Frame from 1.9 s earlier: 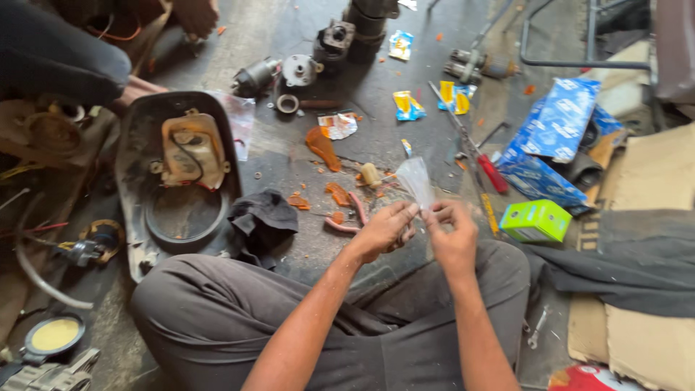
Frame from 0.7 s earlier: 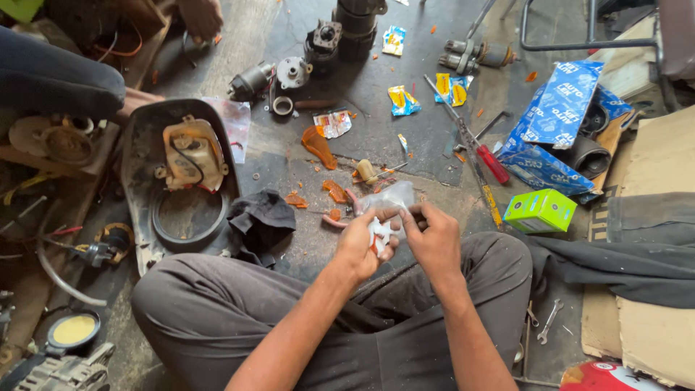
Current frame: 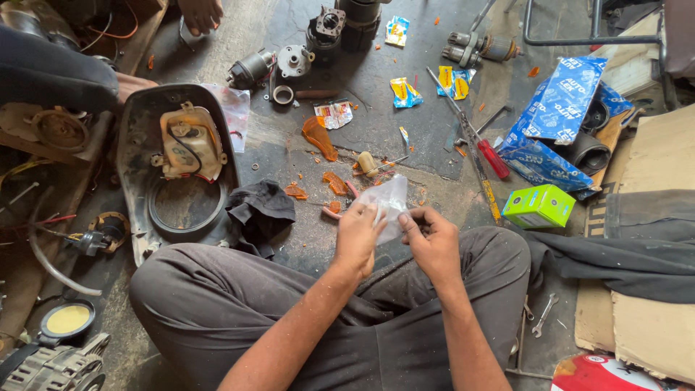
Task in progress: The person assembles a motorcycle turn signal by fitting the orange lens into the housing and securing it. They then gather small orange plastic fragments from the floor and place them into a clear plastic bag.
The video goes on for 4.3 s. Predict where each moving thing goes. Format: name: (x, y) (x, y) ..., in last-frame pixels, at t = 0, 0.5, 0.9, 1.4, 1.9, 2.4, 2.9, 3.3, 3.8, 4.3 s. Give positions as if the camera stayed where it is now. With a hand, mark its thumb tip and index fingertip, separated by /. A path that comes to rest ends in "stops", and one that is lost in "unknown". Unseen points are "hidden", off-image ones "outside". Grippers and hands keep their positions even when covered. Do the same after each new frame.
small clear plastic bag: (386, 204) (388, 203) (389, 205) (371, 217) (382, 228) (389, 227) (361, 223) (367, 219) (370, 218) (371, 209)
left hand: (376, 202)/(382, 197) (383, 217)/(374, 211) (374, 210)/(366, 207) (376, 232)/(365, 210) (376, 228)/(384, 214) (364, 213)/(360, 205) (339, 205)/(337, 197) (341, 208)/(340, 195) (350, 204)/(345, 197) (351, 205)/(346, 198)
right hand: (403, 217)/(405, 218) (392, 233)/(394, 231) (391, 235)/(391, 234) (382, 249)/(381, 249) (394, 247)/(392, 247) (434, 220)/(428, 227) (486, 137)/(486, 136) (482, 140)/(482, 141) (468, 142)/(475, 141) (372, 139)/(364, 133)

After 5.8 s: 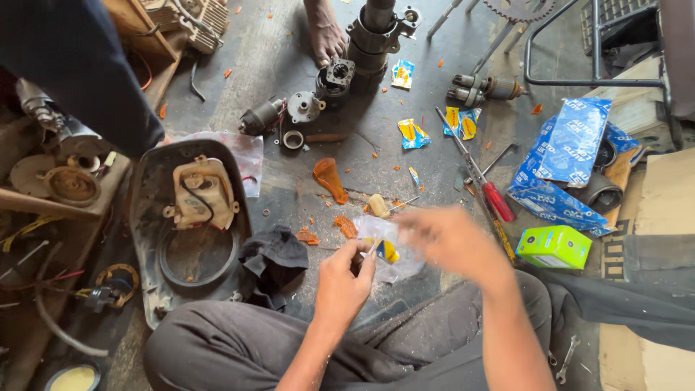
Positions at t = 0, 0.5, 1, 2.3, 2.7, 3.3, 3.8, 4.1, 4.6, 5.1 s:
small clear plastic bag: (389, 250) (389, 263) (385, 290) (389, 276) (388, 282) (385, 277) (387, 275) (387, 275) (380, 275) (388, 267)
yellow and blue wrapper: (414, 134) (401, 143) (383, 291) (390, 282) hidden hidden hidden hidden hidden hidden
yellow and blue wrapper: (462, 123) (462, 123) (462, 123) (462, 123) (460, 121) (454, 121) (452, 117) (446, 116) (414, 73) (429, 163)
yellow and blue wrapper: (403, 74) (403, 74) (403, 74) (403, 74) (403, 74) (403, 74) (403, 74) (403, 74) (403, 74) (403, 100)
left hand: (374, 256)/(370, 250) (367, 250)/(362, 248) (382, 258)/(365, 268) (386, 271)/(376, 274) (383, 271)/(372, 275) (384, 287)/(376, 288) (386, 285)/(379, 288) (386, 283)/(378, 287) (385, 284)/(376, 283) (386, 274)/(374, 275)
right hand: (407, 239)/(404, 223) (399, 152)/(402, 143) (393, 302)/(391, 288) (413, 288)/(405, 271) (459, 121)/(470, 112) (446, 114)/(474, 112) (445, 121)/(457, 115) (445, 127)/(459, 114) (410, 77)/(420, 67) (401, 107)/(408, 101)

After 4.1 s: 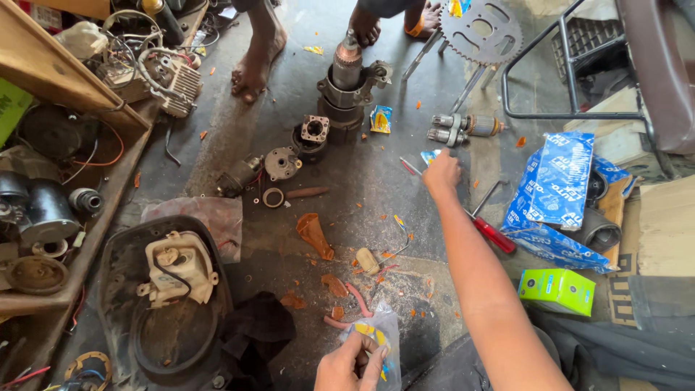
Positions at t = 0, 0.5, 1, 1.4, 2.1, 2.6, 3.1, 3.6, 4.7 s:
small clear plastic bag: (380, 341) (375, 335) (382, 329) (391, 364) (385, 332) (396, 327) (381, 318) (379, 332) (248, 335)
yellow and blue wrapper: (430, 156) (392, 118) (409, 215) (440, 383) hidden hidden hidden hidden hidden
yellow and blue wrapper: (381, 119) (381, 119) (384, 146) (451, 343) (389, 346) (406, 335) hidden hidden hidden
left hand: (380, 351)/(372, 356) (381, 345)/(372, 345) (379, 338)/(367, 340) (374, 329)/(368, 327) (374, 335)/(372, 334) (389, 345)/(384, 343) (409, 361)/(404, 354) (411, 358)/(405, 352) (217, 336)/(217, 328)
right hand: (430, 166)/(443, 152) (389, 122)/(398, 111) (382, 152)/(389, 146) (423, 340)/(428, 326) (393, 343)/(386, 330) (422, 329)/(400, 330) (415, 315)/(401, 303) (431, 349)/(407, 306) (371, 311)/(373, 284)

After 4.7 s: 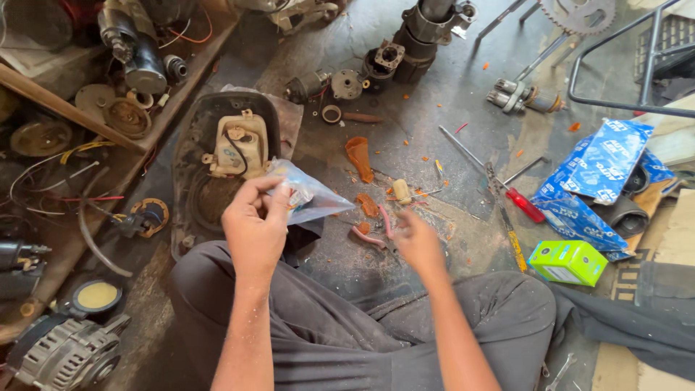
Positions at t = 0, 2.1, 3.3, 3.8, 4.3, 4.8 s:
small clear plastic bag: (307, 194) hidden (269, 220) (289, 227) (237, 177) (281, 163)
black cloth: (305, 232) (305, 232) (305, 232) (305, 232) (305, 232) (318, 252)
right hand: (393, 236)/(401, 214) (615, 322)/(620, 311) (474, 294)/(494, 282) (507, 290)/(511, 281) (454, 252)/(439, 247) (330, 250)/(329, 231)

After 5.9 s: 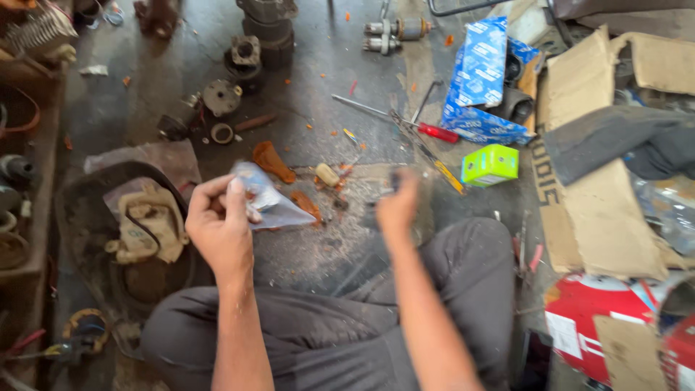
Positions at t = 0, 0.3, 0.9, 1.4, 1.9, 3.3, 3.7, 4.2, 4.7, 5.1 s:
small clear plastic bag: (267, 202) (236, 180) (154, 178) (121, 201) (126, 204) (148, 201) (151, 200) (163, 195) stops
black cloth: (389, 201) (410, 185) (331, 163) (263, 161) (223, 164) (266, 168) (328, 171) (323, 203) (318, 226) (316, 255)
left hand: (234, 183)/(233, 182) (174, 175)/(175, 174) (83, 193)/(90, 196) (35, 221)/(44, 226) (53, 210)/(57, 209) (78, 192)/(85, 191) (89, 188)/(96, 187) (100, 178)/(106, 181) (100, 176)/(104, 176) (105, 169)/(107, 171)
right hand: (391, 183)/(402, 170) (399, 181)/(405, 166) (349, 163)/(329, 145) (276, 177)/(255, 169) (236, 167)/(213, 162) (261, 192)/(247, 174) (341, 183)/(324, 176) (331, 207)/(315, 198) (309, 248)/(295, 244) (332, 288)/(326, 285)

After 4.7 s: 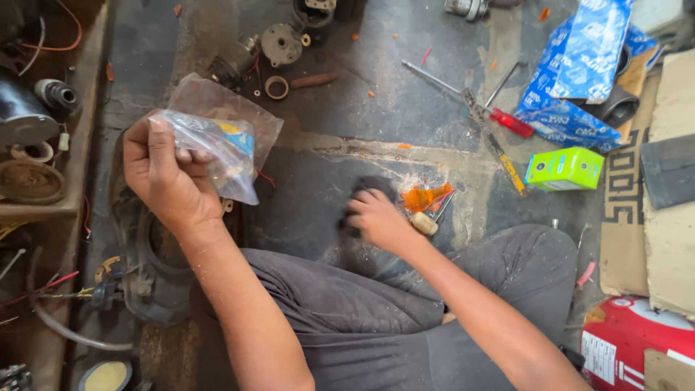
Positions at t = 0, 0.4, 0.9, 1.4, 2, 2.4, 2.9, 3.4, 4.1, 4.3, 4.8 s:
small clear plastic bag: (220, 152) (222, 150) (239, 151) (272, 161) (355, 157) (329, 174) (337, 160) (361, 172) (385, 216) (399, 213) (407, 205)
black cloth: (366, 206) (359, 236) (388, 227) (501, 165) (524, 193) stops
wooden-handled awl: (424, 224) (424, 224) (424, 224) (424, 224) (447, 218) (500, 220) stops
large orange lens piece: (426, 197) (426, 197) (426, 197) (426, 197) (426, 197) (426, 197) (426, 197) (424, 194) (414, 214) (416, 209) (401, 202)
left hand: (156, 122)/(159, 123) (161, 114)/(163, 117) (185, 108)/(188, 115) (229, 118)/(227, 123) (316, 145)/(312, 143) (313, 136)/(310, 138) (309, 136)/(308, 138) (338, 151)/(337, 147) (395, 175)/(382, 183) (405, 183)/(390, 195) (392, 171)/(384, 172)
right hand: (354, 229)/(339, 222) (372, 274)/(365, 270) (400, 263)/(399, 262) (513, 156)/(504, 138) (446, 233)/(452, 217) (447, 230)/(440, 222) (572, 224)/(569, 209) (441, 202)/(430, 174) (421, 221)/(419, 200) (418, 216)/(420, 191) (420, 223)/(446, 187)

